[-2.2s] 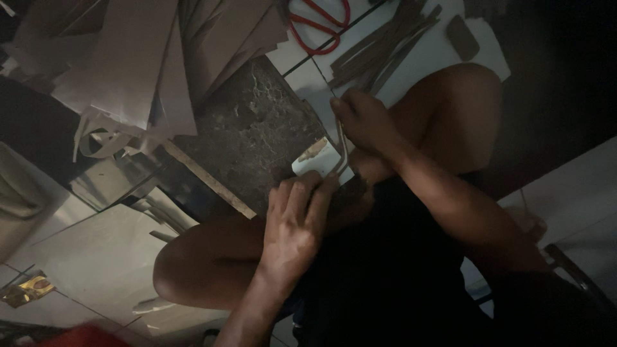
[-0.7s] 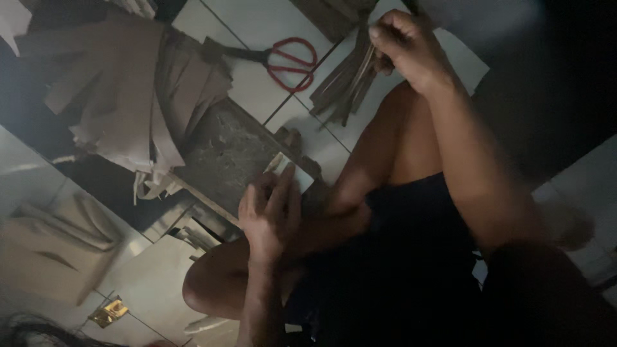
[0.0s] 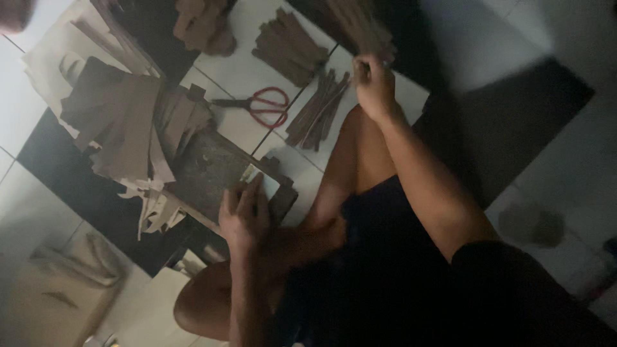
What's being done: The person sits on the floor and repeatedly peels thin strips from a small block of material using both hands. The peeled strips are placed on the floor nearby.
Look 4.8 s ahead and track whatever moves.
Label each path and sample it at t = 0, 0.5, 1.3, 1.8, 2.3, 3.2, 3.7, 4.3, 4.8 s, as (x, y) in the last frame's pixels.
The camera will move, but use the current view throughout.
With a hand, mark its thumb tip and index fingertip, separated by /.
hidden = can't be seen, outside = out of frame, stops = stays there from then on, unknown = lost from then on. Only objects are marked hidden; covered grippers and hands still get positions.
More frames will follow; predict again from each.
brown strip with pale backing: hidden hidden hidden (152, 119) (174, 125) (246, 207) (245, 208) (260, 207) (267, 195)
left hand: (258, 192)/(258, 177) (260, 173)/(253, 157) (172, 133)/(162, 125) (169, 153)/(160, 137) (186, 153)/(174, 143) (266, 192)/(249, 176) (267, 196)/(259, 180) (283, 196)/(267, 175) (274, 197)/(270, 180)
right hand: (352, 59)/(352, 56) (349, 124)/(345, 114) (345, 145)/(342, 140) (344, 125)/(336, 118) (337, 139)/(339, 137) (279, 165)/(264, 159) (279, 166)/(267, 167) (284, 159)/(285, 156) (286, 155)/(292, 161)

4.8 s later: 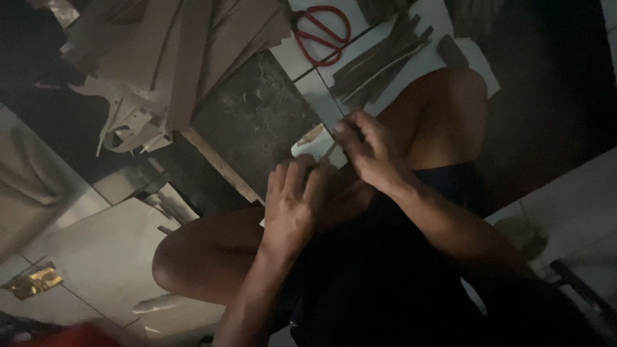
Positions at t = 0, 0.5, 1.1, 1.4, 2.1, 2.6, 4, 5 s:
brown strip with pale backing: (307, 175) (325, 161) (338, 154) (340, 155) (403, 122) (276, 192) (282, 205) (324, 174)
left hand: (323, 183)/(327, 163) (321, 184)/(328, 165) (318, 186)/(325, 167) (324, 182)/(331, 166) (330, 183)/(326, 171) (298, 197)/(299, 161) (335, 200)/(316, 171) (315, 193)/(323, 176)
right hand: (338, 129)/(336, 136) (341, 115)/(343, 125) (346, 102)/(345, 109) (345, 97)/(346, 104) (477, 82)/(467, 92) (336, 183)/(331, 169) (324, 150)/(325, 151) (328, 134)/(329, 142)

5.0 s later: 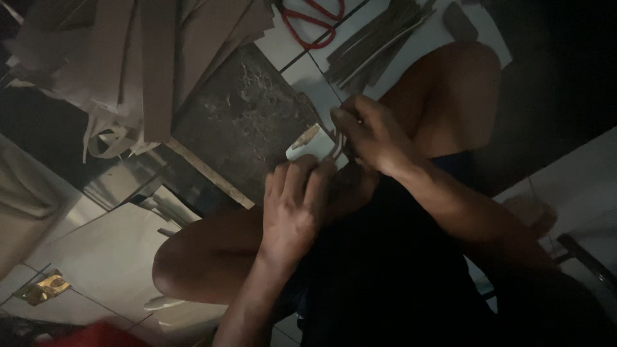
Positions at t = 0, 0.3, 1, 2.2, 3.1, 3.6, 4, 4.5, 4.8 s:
brown strip with pale backing: (331, 158) (336, 153) (340, 149) (341, 140) (401, 49) (401, 39) (401, 52) hidden hidden
brown strip with pale backing: hidden hidden hidden hidden hidden hidden (269, 154) (271, 197) (265, 201)
left hand: (322, 180)/(330, 162) (319, 180)/(328, 159) (322, 178)/(327, 160) (327, 182)/(334, 166) (320, 181)/(326, 159) (180, 90)/(164, 64) (272, 179)/(275, 155) (293, 195)/(292, 171) (302, 188)/(300, 169)
right hand: (334, 112)/(336, 120) (334, 102)/(338, 110) (327, 101)/(335, 110) (321, 90)/(332, 98) outside/(422, 2) outside (459, 32)/(460, 21) (332, 164)/(315, 149) (339, 159)/(314, 150)

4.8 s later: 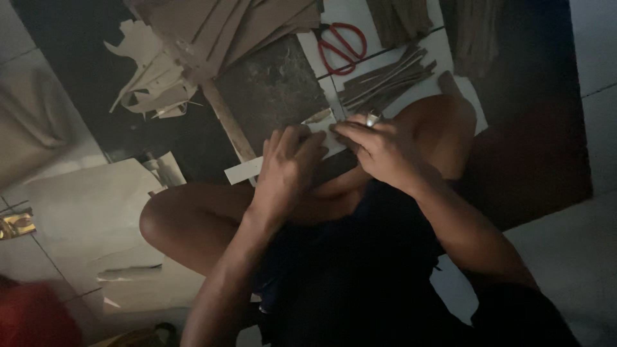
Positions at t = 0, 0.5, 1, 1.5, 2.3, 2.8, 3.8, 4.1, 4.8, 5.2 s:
brown strip with pale backing: (283, 158) (284, 163) (303, 168) (324, 155) (348, 145) (358, 140) (288, 163) (282, 164) (278, 167) (283, 169)
left hand: (319, 154)/(324, 135) (318, 164)/(330, 145) (332, 165)/(338, 142) (331, 167)/(338, 145) (332, 161)/(340, 144) (333, 163)/(346, 145) (316, 162)/(313, 132) (315, 164)/(319, 143) (311, 167)/(323, 153) (316, 167)/(328, 151)
right hand: (353, 141)/(337, 126) (361, 144)/(343, 138) (348, 123)/(347, 130) (356, 117)/(355, 126) (363, 104)/(361, 105) (377, 102)/(376, 102) (350, 154)/(344, 134) (349, 150)/(334, 134) (342, 146)/(336, 145) (357, 146)/(343, 137)

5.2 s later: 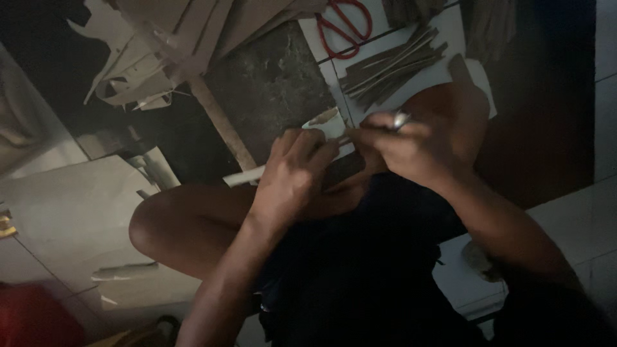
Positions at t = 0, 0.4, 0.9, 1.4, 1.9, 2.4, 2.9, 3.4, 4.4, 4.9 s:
brown strip with pale backing: (287, 164) (299, 169) (311, 165) (334, 154) (345, 151) (349, 147) (349, 144) (349, 145) (421, 69) (402, 61)
left hand: (324, 160)/(338, 143) (330, 162)/(344, 137) (323, 165)/(338, 145) (326, 165)/(341, 146) (325, 163)/(340, 147) (328, 163)/(344, 146) (330, 164)/(342, 149) (335, 164)/(345, 151) (341, 168)/(356, 146) (283, 133)/(287, 99)
right hand: (369, 136)/(354, 126) (352, 126)/(350, 135) (357, 122)/(354, 130) (362, 114)/(359, 120) (360, 107)/(358, 112) (354, 100)/(356, 107) (350, 98)/(355, 107) (351, 97)/(355, 106) (454, 37)/(448, 40) (446, 58)/(457, 34)

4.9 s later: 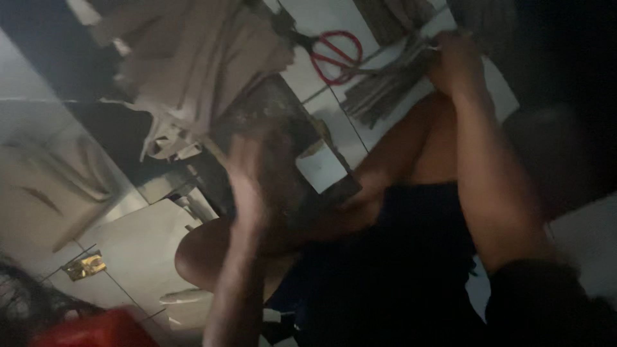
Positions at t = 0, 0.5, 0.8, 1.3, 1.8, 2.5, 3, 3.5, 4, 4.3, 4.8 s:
brown strip with pale backing: (388, 66) (378, 67) (367, 60) stops
brown strip with pale backing: hidden (153, 61) (279, 156) (265, 179) (269, 183) (292, 188) (303, 173) (325, 161) (335, 154) (339, 150) (372, 123)
left hand: (271, 155)/(266, 128) (181, 82)/(155, 54) (263, 178)/(260, 155) (301, 170)/(293, 147) (298, 182)/(303, 160) (326, 183)/(313, 155) (313, 183)/(316, 162) (314, 178)/(317, 160) (313, 181)/(319, 162) (315, 178)/(320, 164) (314, 178)/(323, 159)
right hand: (427, 54)/(432, 29) (423, 51)/(426, 47) (382, 103)/(382, 86) (320, 152)/(308, 138) (327, 149)/(314, 150) (331, 139)/(332, 137) (337, 129)/(339, 135) (340, 118)/(344, 124) (347, 106)/(350, 111) (347, 102)/(352, 104) (408, 66)/(404, 73)

